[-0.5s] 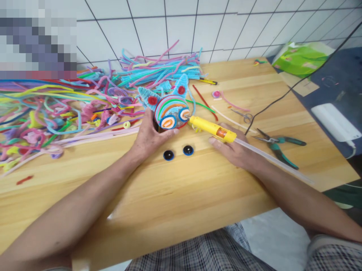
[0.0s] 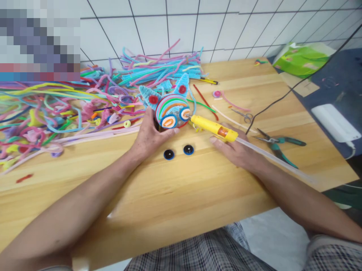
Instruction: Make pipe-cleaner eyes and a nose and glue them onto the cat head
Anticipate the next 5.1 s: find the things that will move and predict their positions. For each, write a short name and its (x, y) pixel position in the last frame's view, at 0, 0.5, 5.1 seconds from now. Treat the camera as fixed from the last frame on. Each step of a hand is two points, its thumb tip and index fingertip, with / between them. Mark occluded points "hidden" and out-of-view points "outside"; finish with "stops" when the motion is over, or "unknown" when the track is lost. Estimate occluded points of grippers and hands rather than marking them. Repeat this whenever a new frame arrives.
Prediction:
yellow hot glue gun: (215, 129) (217, 129) (265, 100)
black eye with blue rim: (188, 150) (188, 150) (189, 113)
right hand: (209, 137)/(220, 141) (210, 137)/(221, 141) (183, 120)/(185, 109)

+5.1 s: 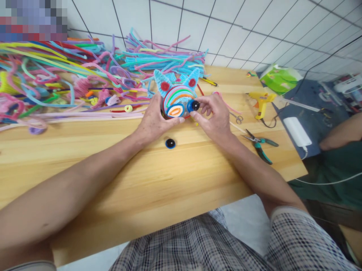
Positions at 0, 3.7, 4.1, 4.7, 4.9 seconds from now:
right hand: (188, 112)/(191, 102) (190, 112)/(193, 102) (198, 113)/(201, 105) (174, 146)/(171, 139) (186, 138)/(184, 134)

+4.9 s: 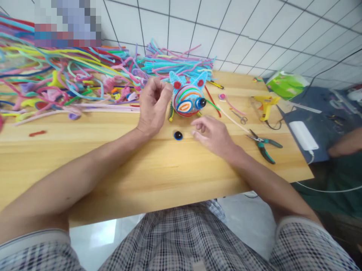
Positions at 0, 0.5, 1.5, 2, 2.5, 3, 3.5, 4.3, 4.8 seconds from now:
black eye with blue rim: (178, 135) (177, 135) (178, 136) (181, 120) (185, 108) (183, 104) stops
left hand: (173, 85)/(167, 95) (178, 138)/(171, 125) (177, 138)/(174, 137) (180, 124)/(178, 118) (182, 114)/(182, 104) (181, 110)/(180, 99) stops
right hand: (193, 132)/(192, 127) (204, 118)/(209, 106) (190, 120)/(198, 100) (191, 120)/(197, 102) (191, 121)/(196, 102) (192, 121)/(197, 102) (190, 118)/(196, 93) (191, 118)/(196, 97) (192, 119)/(196, 97)

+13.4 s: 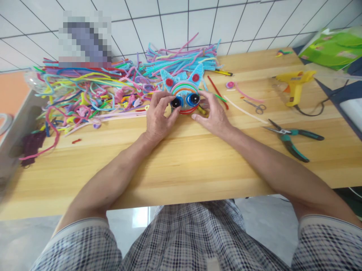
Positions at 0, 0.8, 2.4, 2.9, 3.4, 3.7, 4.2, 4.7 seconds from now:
left hand: (179, 108)/(176, 99) (180, 109)/(175, 97) (181, 110)/(177, 96) (165, 98)/(165, 90) (170, 98)/(174, 86) (176, 99)/(177, 88) (176, 100)/(178, 92) (187, 114)/(179, 89)
right hand: (191, 116)/(193, 93) (191, 116)/(194, 92) (190, 115)/(194, 93) (191, 115)/(195, 92) (191, 115)/(196, 91) (191, 115)/(196, 92) (191, 115)/(196, 92) (196, 109)/(202, 103)

